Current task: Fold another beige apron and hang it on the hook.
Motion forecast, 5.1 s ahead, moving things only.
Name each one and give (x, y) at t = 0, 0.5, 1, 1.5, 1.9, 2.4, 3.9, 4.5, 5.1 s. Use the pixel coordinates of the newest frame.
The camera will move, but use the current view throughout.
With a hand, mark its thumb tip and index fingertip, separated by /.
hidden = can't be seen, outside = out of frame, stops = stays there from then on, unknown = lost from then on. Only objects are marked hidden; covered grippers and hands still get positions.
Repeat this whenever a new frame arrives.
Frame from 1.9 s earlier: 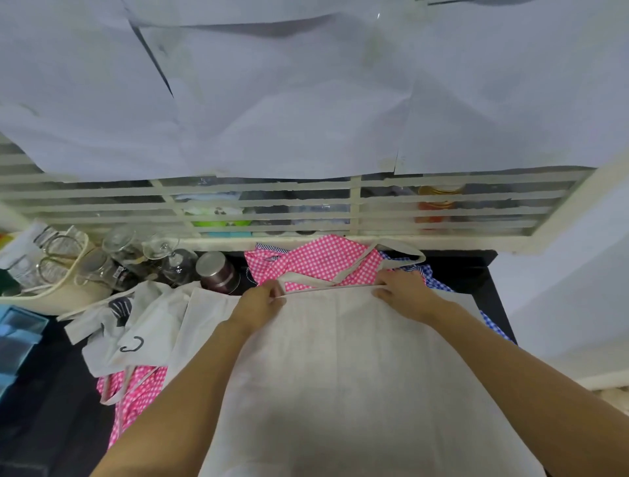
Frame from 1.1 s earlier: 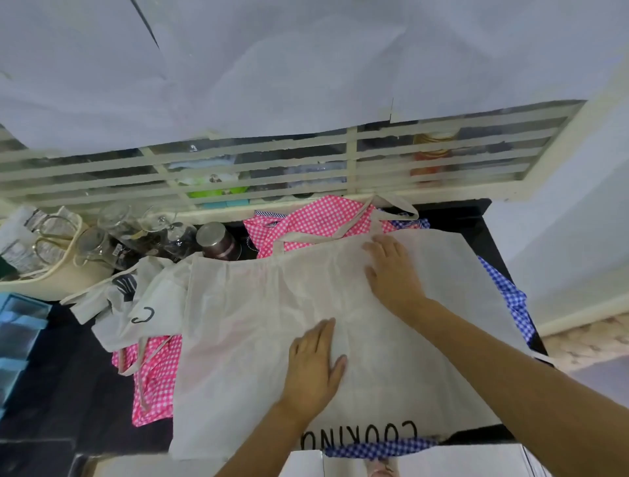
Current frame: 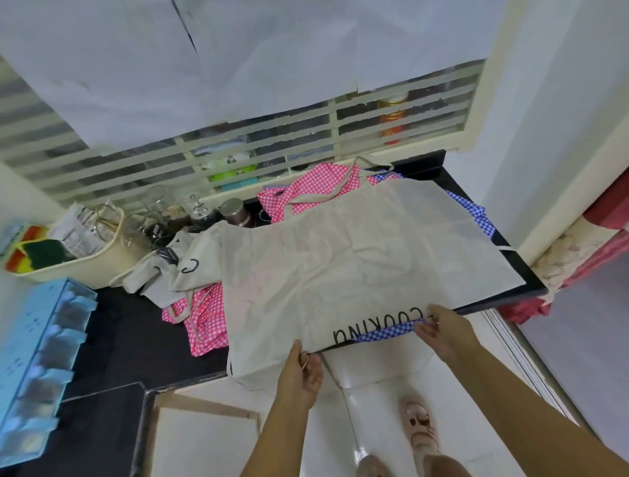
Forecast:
beige apron with black utensil print: (354, 270) (352, 271) (362, 302) (365, 314) (361, 302) (355, 279) (346, 281) (363, 279) (364, 278)
left hand: (301, 339)/(307, 355) (311, 335)/(310, 333) (309, 384)/(303, 374) (245, 413)/(241, 422) (210, 362)/(205, 374) (213, 280)/(216, 282) (376, 319)/(336, 278) (379, 321)/(346, 281) (371, 301)/(333, 284)
right hand: (423, 310)/(423, 315) (382, 306)/(375, 326) (429, 324)/(419, 337) (501, 304)/(503, 296) (519, 275)/(513, 277) (474, 209)/(465, 221) (482, 263)/(485, 262) (519, 232)/(520, 239) (422, 280)/(421, 279)

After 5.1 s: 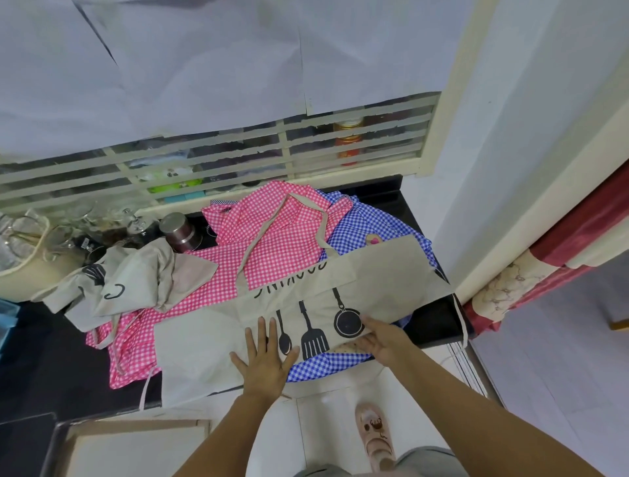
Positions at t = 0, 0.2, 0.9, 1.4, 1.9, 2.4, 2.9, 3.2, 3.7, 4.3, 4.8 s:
beige apron with black utensil print: (298, 315) (299, 314) (322, 294) (288, 308) (263, 331) (255, 337) (255, 342) (255, 336) (261, 336) (258, 339) (244, 344)
left hand: (295, 346)/(267, 317) (297, 346)/(268, 317) (362, 292)/(320, 266) (243, 268)/(274, 272) (221, 360)/(212, 372) (186, 341)/(188, 354) (180, 345)/(185, 357) (183, 360)/(172, 360) (175, 382)/(169, 381) (178, 422)/(178, 426) (150, 359)/(155, 354)
right hand: (356, 319)/(357, 316) (408, 299)/(403, 297) (433, 232)/(417, 242) (305, 276)/(300, 251) (260, 369)/(255, 338) (331, 375)/(299, 313) (317, 354)/(298, 321) (273, 384)/(242, 346) (225, 402)/(198, 368) (208, 424)/(205, 373) (155, 394)/(173, 410)

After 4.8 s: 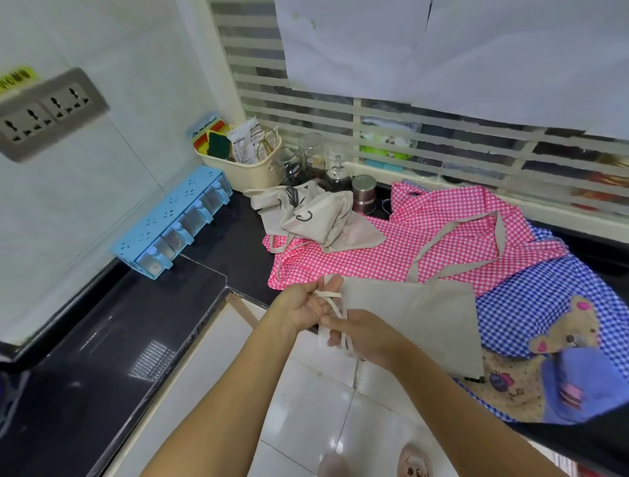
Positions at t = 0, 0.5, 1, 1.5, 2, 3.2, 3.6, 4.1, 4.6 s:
beige apron with black utensil print: (403, 323) (403, 322) (408, 322) (402, 321) (401, 318) (442, 324) stops
left hand: (318, 283)/(327, 282) (361, 304)/(364, 305) (357, 304)/(365, 303) (357, 315)/(339, 328) (331, 329)/(329, 335) (441, 343)/(424, 303) (445, 351)/(427, 303) (453, 357)/(442, 312) (426, 393)/(438, 326)
right hand: (319, 313)/(323, 335) (394, 254)/(390, 261) (379, 293)/(371, 294) (384, 320)/(385, 324) (383, 351)/(375, 337) (444, 345)/(444, 339) (473, 325)/(496, 307) (471, 309)/(474, 321) (476, 327)/(475, 312)

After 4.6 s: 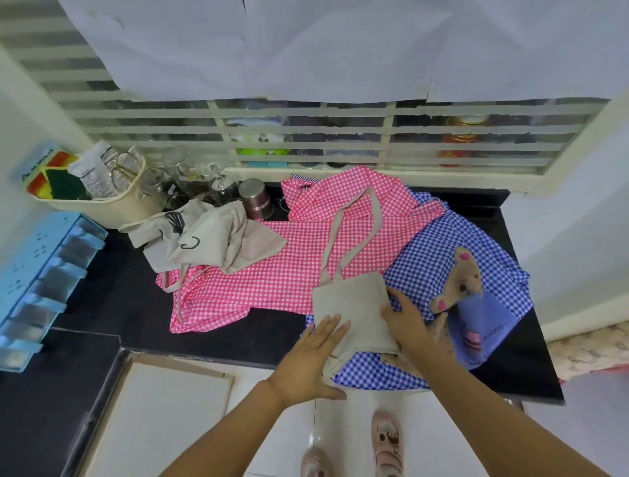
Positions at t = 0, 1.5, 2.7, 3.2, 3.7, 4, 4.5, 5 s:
beige apron with black utensil print: (352, 317) (357, 318) (301, 308) (330, 320) (355, 299) (359, 292) (374, 300) (359, 236)
left hand: (351, 391)/(348, 321) (337, 307)/(320, 308) (304, 302)/(305, 299) (333, 308)/(349, 307) (352, 305)/(374, 291) (330, 270)/(371, 269) (367, 258)/(380, 271) (355, 218)/(364, 212)
right hand: (384, 306)/(382, 291) (376, 306)/(396, 309) (333, 320)/(356, 304) (362, 351)/(333, 327) (350, 317)/(341, 309) (360, 268)/(368, 276) (382, 283)/(378, 288) (372, 260)/(369, 263)

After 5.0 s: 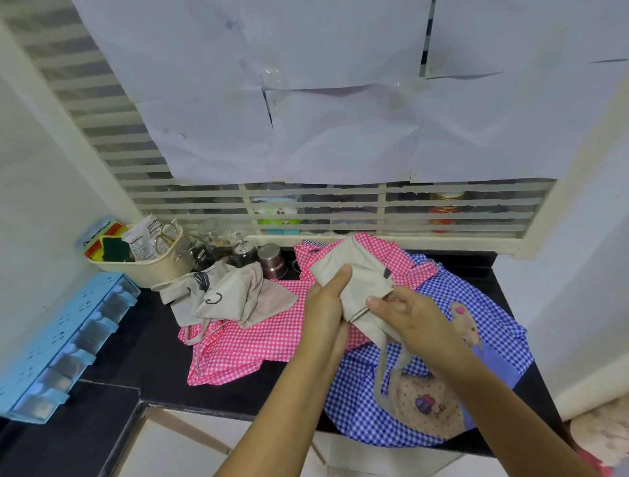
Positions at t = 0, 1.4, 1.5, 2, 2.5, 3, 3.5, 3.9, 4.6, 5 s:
beige apron with black utensil print: (355, 282) (262, 246) (268, 250) (344, 281) (333, 252) (237, 287) (80, 317) outside outside outside
left hand: (352, 268)/(359, 265) (263, 244)/(269, 234) (265, 240)/(274, 232) (353, 261)/(356, 254) (343, 231)/(359, 228) (257, 262)/(282, 263) (166, 284)/(160, 270) outside outside outside
right hand: (364, 300)/(363, 303) (398, 243)/(385, 256) (375, 265)/(367, 274) (360, 279)/(330, 267) (398, 233)/(394, 248) (319, 236)/(307, 249) (168, 192)/(172, 202) outside outside outside

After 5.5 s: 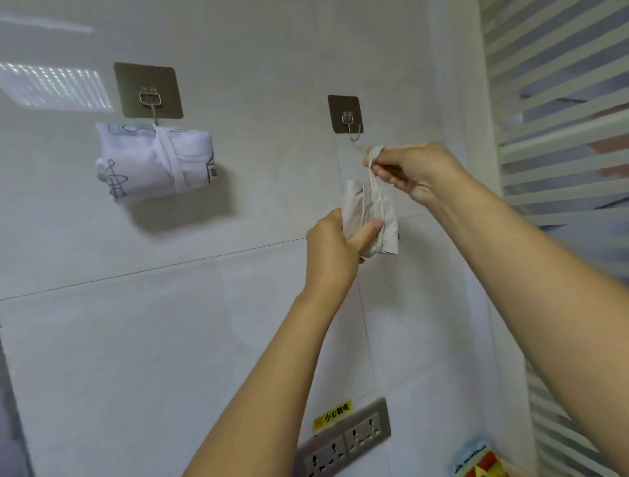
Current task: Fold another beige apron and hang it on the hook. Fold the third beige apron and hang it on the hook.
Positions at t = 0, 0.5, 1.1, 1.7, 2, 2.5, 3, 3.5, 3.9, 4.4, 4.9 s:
beige apron with black utensil print: (371, 216) (364, 168) (363, 199) (364, 200) (364, 199) (356, 210) hidden hidden hidden hidden hidden
left hand: (377, 215)/(364, 228) (366, 173)/(360, 184) (368, 209)/(369, 233) (369, 221)/(356, 252) (360, 230)/(351, 258) (496, 444)/(493, 421) outside outside unknown
right hand: (369, 159)/(369, 161) (359, 118)/(357, 122) (374, 181)/(368, 167) (394, 209)/(382, 162) (392, 207)/(389, 162) (567, 430)/(518, 373) unknown

